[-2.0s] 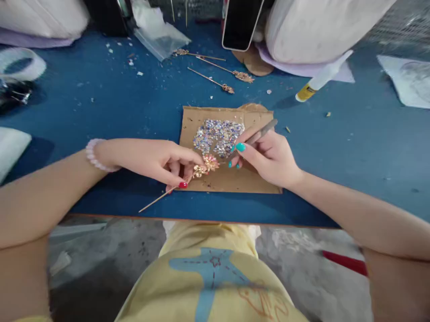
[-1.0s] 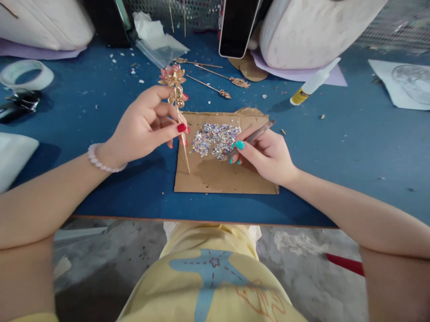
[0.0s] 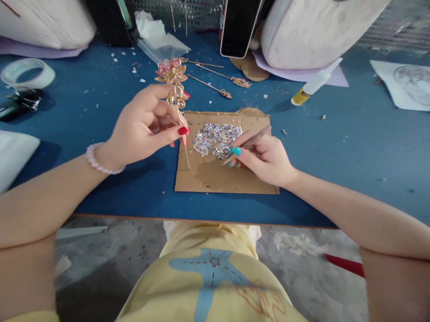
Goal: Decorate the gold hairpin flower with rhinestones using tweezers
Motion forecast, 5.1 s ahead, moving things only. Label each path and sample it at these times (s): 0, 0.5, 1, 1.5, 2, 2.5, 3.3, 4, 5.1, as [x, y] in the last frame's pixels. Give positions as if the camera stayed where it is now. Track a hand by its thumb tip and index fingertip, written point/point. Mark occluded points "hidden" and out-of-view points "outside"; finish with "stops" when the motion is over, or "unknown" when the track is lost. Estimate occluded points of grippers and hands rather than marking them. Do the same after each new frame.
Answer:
gold hairpin with pink flower: [178, 106] [182, 106] [178, 106] [177, 106] [178, 107] [175, 105] [189, 132] [194, 130] [181, 112]
metal tweezers: [248, 144] [245, 150] [230, 187] [232, 180] [228, 179] [228, 179] [229, 176] stops
left hand: [190, 135]/[181, 102] [194, 135]/[191, 99] [195, 142]/[184, 107] [193, 141]/[177, 112] [187, 138]/[185, 105] [188, 130]/[188, 108] [198, 154]/[194, 142] [204, 143]/[199, 128] [197, 124]/[183, 128]
right hand: [232, 149]/[233, 155] [231, 156]/[229, 162] [218, 189]/[210, 192] [219, 183]/[214, 191] [215, 178]/[211, 184] [216, 178]/[212, 188] [217, 178]/[214, 184] stops

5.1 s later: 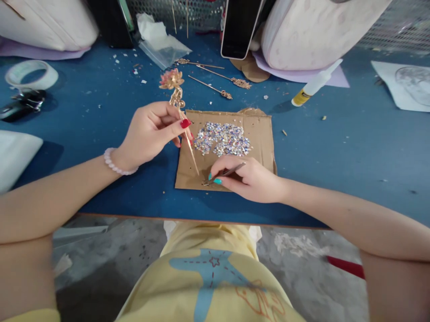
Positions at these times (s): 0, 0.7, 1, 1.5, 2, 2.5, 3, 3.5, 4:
gold hairpin with pink flower: [180, 112] [186, 128] [185, 128] [184, 125] [181, 120] [181, 119] [184, 120] [186, 122] [187, 125]
metal tweezers: [225, 174] [231, 170] [231, 169] [228, 172] [228, 173] [228, 173] [228, 173] [226, 178] [226, 189]
left hand: [196, 124]/[183, 128] [205, 148]/[187, 145] [206, 146]/[187, 145] [198, 144]/[188, 142] [195, 137]/[186, 140] [197, 136]/[185, 140] [206, 144]/[186, 143] [204, 141]/[186, 138] [202, 132]/[188, 135]
right hand: [215, 175]/[212, 182] [220, 173]/[215, 179] [219, 174]/[213, 177] [217, 174]/[212, 182] [219, 175]/[214, 183] [218, 175]/[214, 182] [217, 175]/[213, 183] [214, 178]/[211, 189] [218, 183]/[209, 196]

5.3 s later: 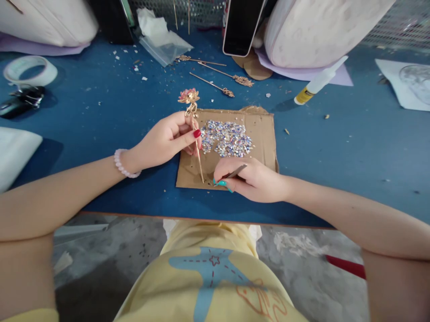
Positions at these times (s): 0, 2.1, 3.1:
metal tweezers: [230, 176] hidden [233, 202]
left hand: [208, 134]/[192, 134] [207, 136]/[193, 142] [203, 121]/[190, 135]

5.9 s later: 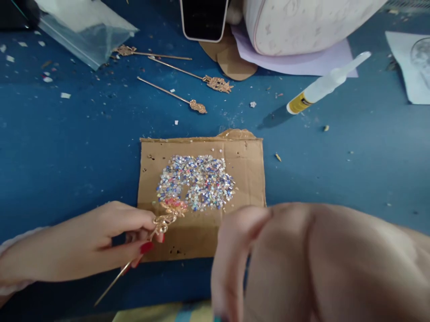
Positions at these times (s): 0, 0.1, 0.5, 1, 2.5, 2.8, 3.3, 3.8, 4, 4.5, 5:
gold hairpin with pink flower: hidden [152, 235] [158, 231] [160, 229] [163, 233] stops
metal tweezers: hidden [365, 243] hidden hidden [247, 183] [249, 182] [245, 202] [245, 196] [247, 197] stops

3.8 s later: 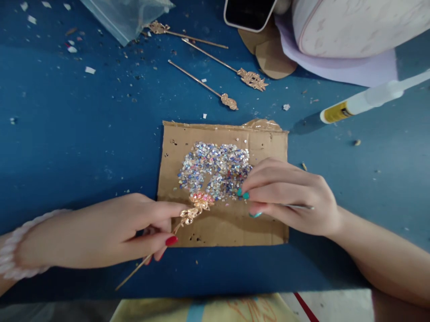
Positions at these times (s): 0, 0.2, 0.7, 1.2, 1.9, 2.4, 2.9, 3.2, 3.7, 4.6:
left hand: [172, 233]/[184, 244] [171, 232]/[198, 231] [171, 234]/[203, 223] [171, 234]/[203, 226] [172, 234]/[177, 249] [173, 230]/[195, 233] [171, 232]/[193, 235] [171, 231]/[181, 246] [173, 232]/[185, 245] [171, 227]/[177, 244]
right hand: [242, 211]/[248, 209] [244, 208]/[249, 206] [245, 211]/[250, 210] [244, 207]/[247, 208] [247, 205]/[249, 205] [243, 199]/[247, 205] [244, 208]/[248, 208] [246, 209]/[248, 209] stops

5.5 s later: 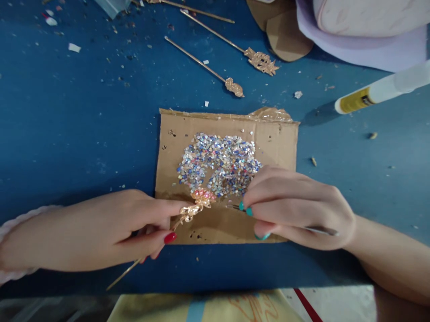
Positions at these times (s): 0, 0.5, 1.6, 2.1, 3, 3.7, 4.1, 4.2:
metal tweezers: [281, 220] [275, 223] [276, 226] [278, 235] [278, 230] [275, 227] stops
left hand: [170, 223]/[174, 241] [170, 224]/[196, 222] [165, 221]/[205, 204] [167, 223]/[203, 205] [166, 221]/[203, 211] [168, 222]/[203, 211] [167, 219]/[203, 212] [167, 223]/[207, 208]
right hand: [248, 228]/[250, 228] [241, 228]/[247, 230] [243, 230]/[251, 233] [244, 230]/[245, 235] [242, 231]/[249, 233] stops

